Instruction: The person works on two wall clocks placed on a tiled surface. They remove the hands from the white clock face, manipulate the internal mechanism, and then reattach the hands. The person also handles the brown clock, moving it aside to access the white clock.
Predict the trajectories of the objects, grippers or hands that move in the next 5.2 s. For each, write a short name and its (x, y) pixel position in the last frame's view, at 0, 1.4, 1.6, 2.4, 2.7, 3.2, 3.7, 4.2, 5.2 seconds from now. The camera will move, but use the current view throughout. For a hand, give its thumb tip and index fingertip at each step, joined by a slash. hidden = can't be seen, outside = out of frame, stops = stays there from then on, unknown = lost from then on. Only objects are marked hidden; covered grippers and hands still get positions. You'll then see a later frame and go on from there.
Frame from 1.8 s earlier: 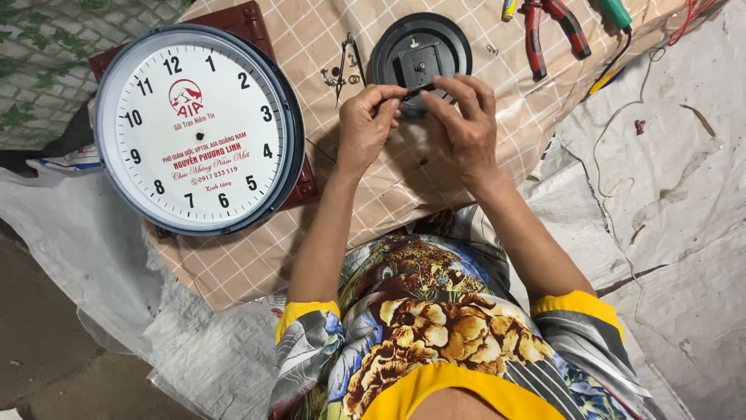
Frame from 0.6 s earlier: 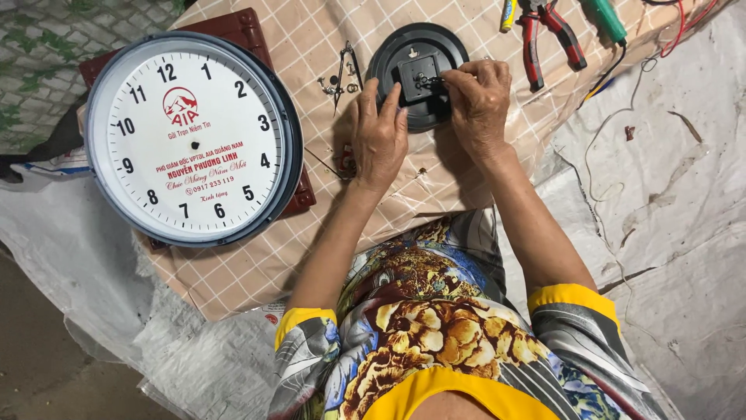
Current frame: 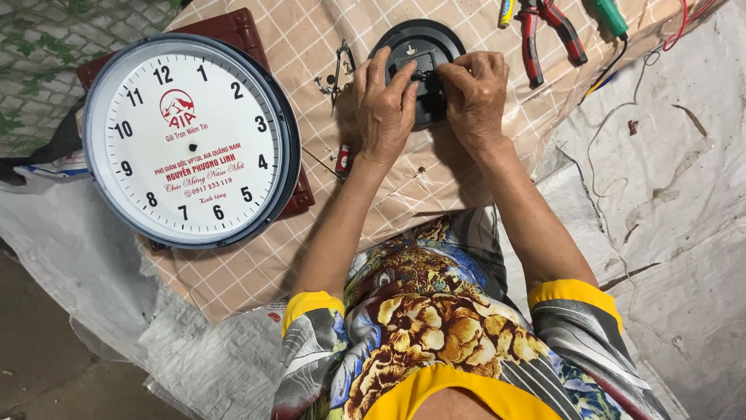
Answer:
round white AIA wall clock: (191, 144) (191, 144) (191, 144) (191, 144) (191, 144) (193, 144) (182, 143) (409, 76) (515, 47)
short black openwork clock hand: (428, 75) hidden hidden hidden hidden (364, 124) hidden hidden hidden
left hand: (410, 82)/(413, 61) (410, 72)/(413, 69) (409, 73)/(413, 70) (358, 129)/(352, 113) (160, 196)/(111, 192) (137, 214)/(105, 202) (113, 227)/(72, 214) (330, 155)/(300, 124) (333, 121)/(339, 73)
right hand: (446, 70)/(438, 65) (429, 70)/(431, 65) (430, 68)/(432, 65) (366, 120)/(371, 107) (326, 143)/(323, 129) (269, 139)/(279, 107) (288, 137)/(294, 98) (525, 79)/(548, 38) (584, 77)/(609, 46)

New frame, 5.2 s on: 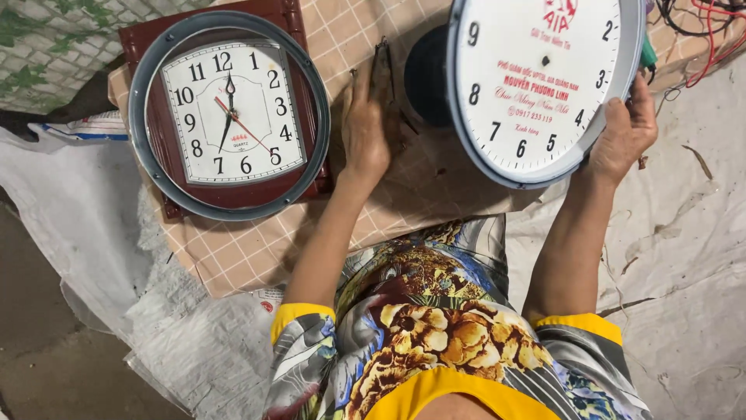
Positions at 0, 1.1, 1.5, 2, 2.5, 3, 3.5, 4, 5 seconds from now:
round white AIA wall clock: (545, 63) (471, 72) (461, 70) (456, 73) (460, 74) (454, 75) (456, 78) (465, 78) (479, 67)
red and black pliers: (585, 42) (585, 42) (585, 42) (585, 42) (585, 42) (585, 42) (585, 42) (585, 42) (609, 31)
left hand: (370, 107)/(379, 62) (349, 88)/(356, 67) (337, 85)/(350, 73) (364, 88)/(358, 74) (369, 90)/(354, 63) (393, 126)/(362, 94) (379, 117)/(353, 91) (397, 103)/(382, 100) (401, 76)/(391, 86)
right hand: (611, 99)/(637, 73) (566, 89)/(589, 59) (564, 80)/(581, 48) (556, 82)/(570, 51) (556, 87)/(571, 51) (483, 100)/(491, 69) (535, 123)/(563, 92) (574, 114)/(580, 100) (602, 49)/(607, 33)

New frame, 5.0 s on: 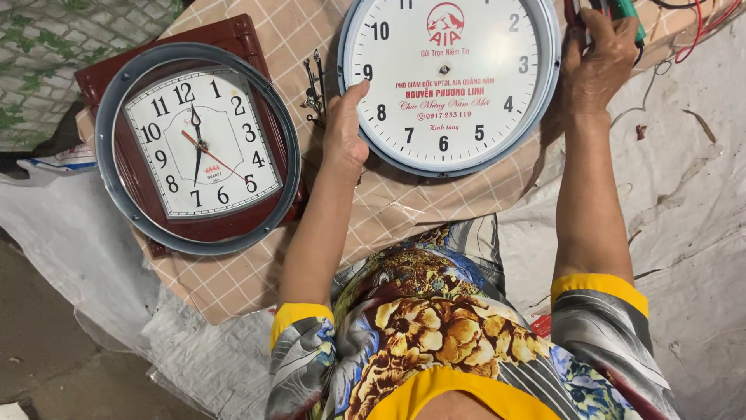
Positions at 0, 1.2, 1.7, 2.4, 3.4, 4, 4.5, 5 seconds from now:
left hand: (365, 85)/(359, 94) (356, 136)/(343, 118) (357, 145)/(320, 114) (348, 170)/(346, 160) (359, 147)/(335, 121) (358, 148)/(335, 121) (352, 180)/(342, 164) (283, 208)/(267, 196)
right hand: (578, 31)/(581, 13) (482, 90)/(473, 71) (331, 96)/(312, 84) (316, 75)/(311, 73) (495, 81)/(486, 72) (469, 80)/(455, 67) (410, 166)/(388, 164) (344, 168)/(334, 163)

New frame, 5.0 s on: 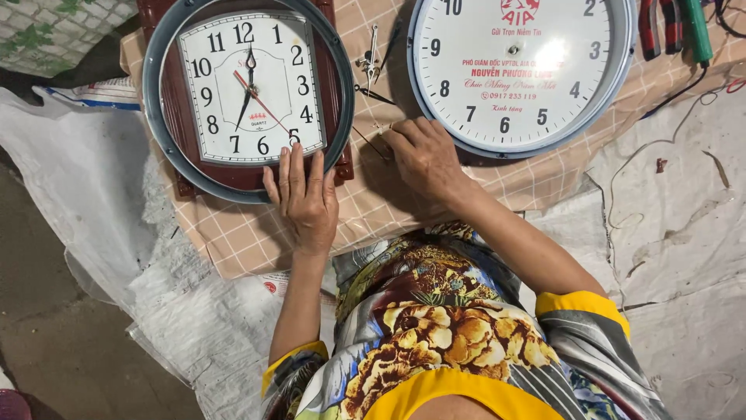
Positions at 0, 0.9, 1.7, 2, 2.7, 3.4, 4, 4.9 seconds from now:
long black and silver clock hand: (373, 54) (373, 54) (373, 54) (373, 54) (373, 54) (382, 50) (454, 102) (391, 119)
left hand: (331, 167)/(320, 151) (383, 175)/(372, 155) (411, 157)/(412, 143) (387, 149)/(372, 121) (400, 172)/(385, 135) (396, 170)/(384, 133) (402, 159)/(396, 134) (386, 19)/(398, 16)
right hand: (396, 139)/(388, 131) (394, 149)/(390, 136) (416, 152)/(418, 146) (390, 120)/(396, 116) (380, 77)/(361, 70) (402, 41)/(399, 34) (475, 79)/(489, 51) (406, 132)/(404, 136)

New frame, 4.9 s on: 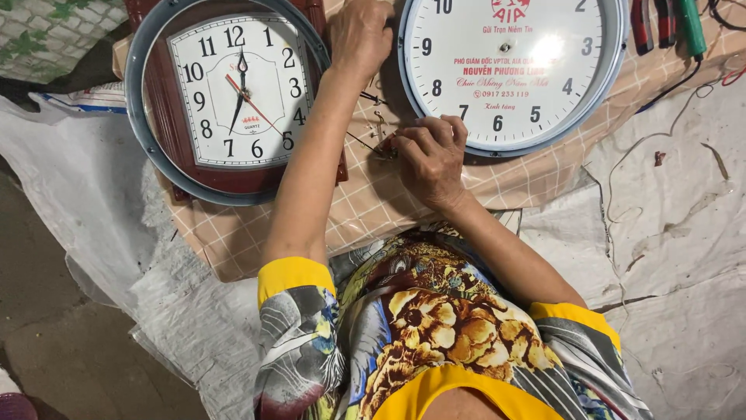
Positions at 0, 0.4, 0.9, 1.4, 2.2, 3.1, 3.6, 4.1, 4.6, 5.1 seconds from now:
short black openwork clock hand: (369, 97) (369, 97) hidden hidden hidden (497, 67) (517, 51) (518, 56) (503, 53) (500, 50)
left hand: (379, 22)/(391, 19) (366, 37)/(373, 33) (352, 87)/(357, 93) (354, 92)/(362, 89) (380, 117)/(365, 88) (472, 61)/(485, 47) (497, 44)/(499, 39) (502, 41)/(501, 41) (498, 45)/(497, 43) (490, 41)/(491, 42)
right hand: (400, 136)/(399, 140) (394, 140)/(395, 133) (410, 137)/(412, 135) (416, 142)/(423, 136) (419, 140)/(423, 134) (526, 74)/(527, 69) (549, 57)/(547, 53) (553, 59)/(547, 55) (518, 41)/(526, 39) (514, 42)/(520, 41)

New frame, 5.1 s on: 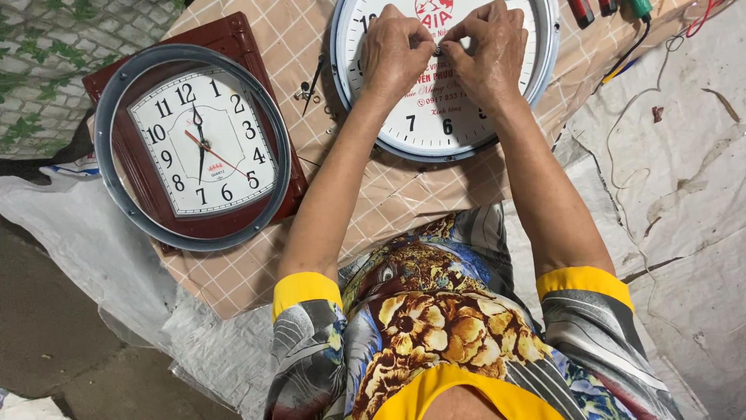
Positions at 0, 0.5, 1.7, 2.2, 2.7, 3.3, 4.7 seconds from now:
short black openwork clock hand: (442, 49) (441, 50) (441, 50) (447, 38) (453, 25) (419, 25) hidden
right hand: (446, 42)/(453, 40) (448, 43)/(448, 41) (446, 60)/(446, 46) (460, 47)/(439, 40) (453, 49)/(434, 41) (461, 63)/(437, 34) (463, 85)/(454, 35)

